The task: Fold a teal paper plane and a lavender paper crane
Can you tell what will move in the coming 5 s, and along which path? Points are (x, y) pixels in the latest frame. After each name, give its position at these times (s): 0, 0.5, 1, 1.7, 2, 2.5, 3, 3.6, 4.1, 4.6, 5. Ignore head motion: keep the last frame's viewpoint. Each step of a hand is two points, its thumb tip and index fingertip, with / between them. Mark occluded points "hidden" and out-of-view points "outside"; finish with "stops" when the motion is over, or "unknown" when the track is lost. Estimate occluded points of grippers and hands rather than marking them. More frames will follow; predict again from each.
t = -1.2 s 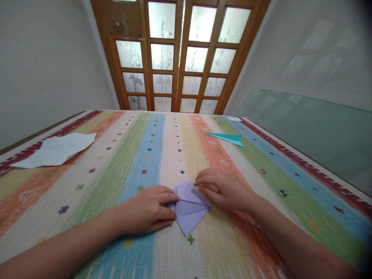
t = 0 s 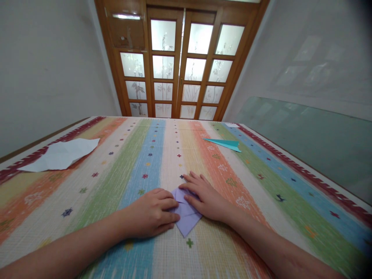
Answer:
lavender origami paper: (185, 212) (185, 212) (190, 183) (177, 173) (177, 169) (173, 181) (174, 188) (176, 187) (174, 194) (172, 196) (170, 199)
left hand: (175, 225)/(181, 221) (173, 216)/(175, 216) (162, 188)/(161, 170) (164, 178)/(164, 178) (164, 156)/(166, 157) (170, 170)/(168, 162) (173, 176)/(173, 170) (167, 174)/(171, 171) (174, 179)/(174, 173) (173, 178)/(169, 186) (170, 183)/(167, 186)
right hand: (186, 198)/(179, 188) (185, 200)/(181, 193) (195, 175)/(197, 177) (184, 167)/(186, 165) (186, 164)/(188, 163) (185, 167)/(187, 158) (177, 177)/(180, 172) (183, 175)/(180, 176) (180, 174)/(174, 176) (174, 179)/(174, 184) (174, 183)/(174, 187)

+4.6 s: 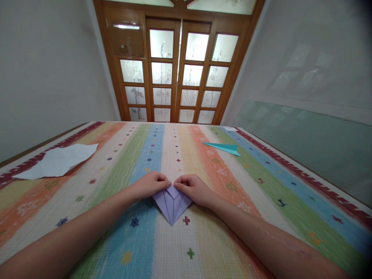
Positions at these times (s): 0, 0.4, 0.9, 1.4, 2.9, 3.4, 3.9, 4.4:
lavender origami paper: (172, 202) (170, 206) (170, 205) (171, 200) (171, 184) (172, 176) stops
left hand: (172, 183)/(168, 192) (170, 189)/(166, 192) (166, 187)/(161, 189) (166, 182)/(161, 184) (163, 172)/(157, 173) (161, 170)/(165, 167) (161, 172)/(166, 169) (159, 175)/(163, 176)
right hand: (174, 185)/(173, 190) (173, 189)/(174, 193) (176, 188)/(181, 193) (179, 183)/(186, 188) (183, 174)/(183, 171) (176, 185)/(181, 162) stops

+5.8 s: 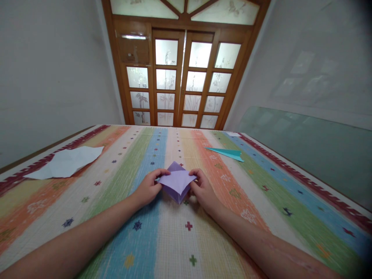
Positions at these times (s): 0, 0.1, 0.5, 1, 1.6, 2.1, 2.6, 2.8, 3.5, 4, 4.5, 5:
lavender origami paper: (176, 183) (175, 183) (172, 191) (177, 191) (175, 193) (173, 184) (175, 188) (172, 190) (170, 187) (170, 186) (172, 191) (172, 194)
left hand: (163, 183)/(170, 174) (164, 183)/(170, 174) (167, 176)/(171, 176) (169, 178)/(175, 177) (170, 182)/(172, 177) (167, 176)/(166, 172) (168, 178)/(163, 181) (169, 182)/(167, 171) (169, 176)/(170, 175) (170, 176)/(171, 176) (172, 181)/(173, 179) (173, 182)/(174, 183)
right hand: (187, 180)/(190, 176) (187, 180)/(190, 178) (182, 184)/(188, 184) (184, 180)/(181, 178) (185, 178)/(180, 174) (192, 173)/(181, 170) (181, 187)/(180, 171) (181, 193)/(176, 174) (177, 187)/(183, 186) (176, 189)/(181, 184) (188, 180)/(184, 180) (182, 180)/(178, 177)

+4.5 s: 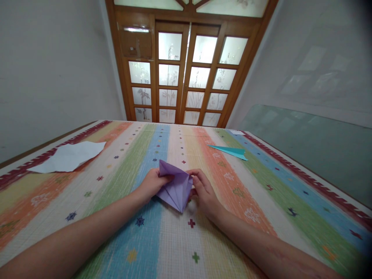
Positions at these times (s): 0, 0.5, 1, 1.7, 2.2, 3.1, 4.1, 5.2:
lavender origami paper: (176, 188) (175, 191) (173, 192) (173, 191) (173, 191) (173, 193) (167, 203) (165, 202)
left hand: (175, 177)/(176, 176) (177, 179)/(177, 180) (177, 182)/(172, 171) (174, 179)/(174, 178) (176, 179)/(175, 180) (166, 165)/(172, 161) (163, 175)/(169, 163) (165, 181)/(165, 170)
right hand: (192, 177)/(188, 177) (185, 177)/(182, 174) (182, 180)/(176, 176) (181, 181)/(173, 178) (181, 182)/(173, 179) (180, 181)/(175, 184) (177, 200)/(169, 194) (176, 203)/(170, 193)

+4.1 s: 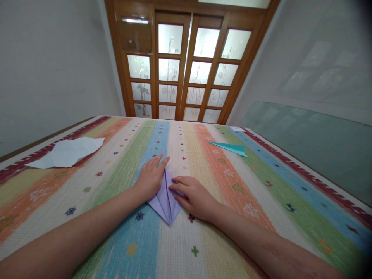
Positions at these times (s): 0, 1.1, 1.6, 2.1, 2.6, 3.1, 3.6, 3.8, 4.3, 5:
lavender origami paper: (166, 199) (164, 198) (165, 200) (165, 197) (166, 197) (166, 196) (167, 195) (166, 192) (165, 185) (167, 184)
left hand: (162, 171)/(169, 159) (164, 178)/(165, 166) (164, 175)/(167, 165) (167, 181)/(169, 166) (169, 194)/(173, 170) (170, 192)/(171, 173) (168, 184)/(167, 172) (166, 183)/(164, 172) (159, 176)/(155, 172) (164, 176)/(162, 171)
right hand: (176, 196)/(168, 190) (176, 199)/(170, 189) (176, 200)/(170, 190) (176, 201)/(171, 190) (175, 201)/(174, 188) (174, 203)/(172, 183) (174, 204)/(172, 183) (176, 202)/(174, 184) (178, 197)/(172, 187) (181, 190)/(179, 187)

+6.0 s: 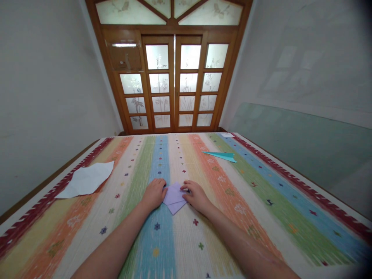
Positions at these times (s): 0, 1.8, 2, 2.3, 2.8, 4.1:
left hand: (166, 188)/(167, 186) (156, 199)/(155, 203) (153, 200)/(152, 203) (146, 196)/(148, 200) (163, 188)/(164, 188) (160, 189)/(164, 189)
right hand: (185, 195)/(181, 190) (186, 199)/(176, 196) (185, 199)/(175, 196) (185, 200)/(175, 197) (185, 199)/(175, 196) (183, 200)/(184, 178)

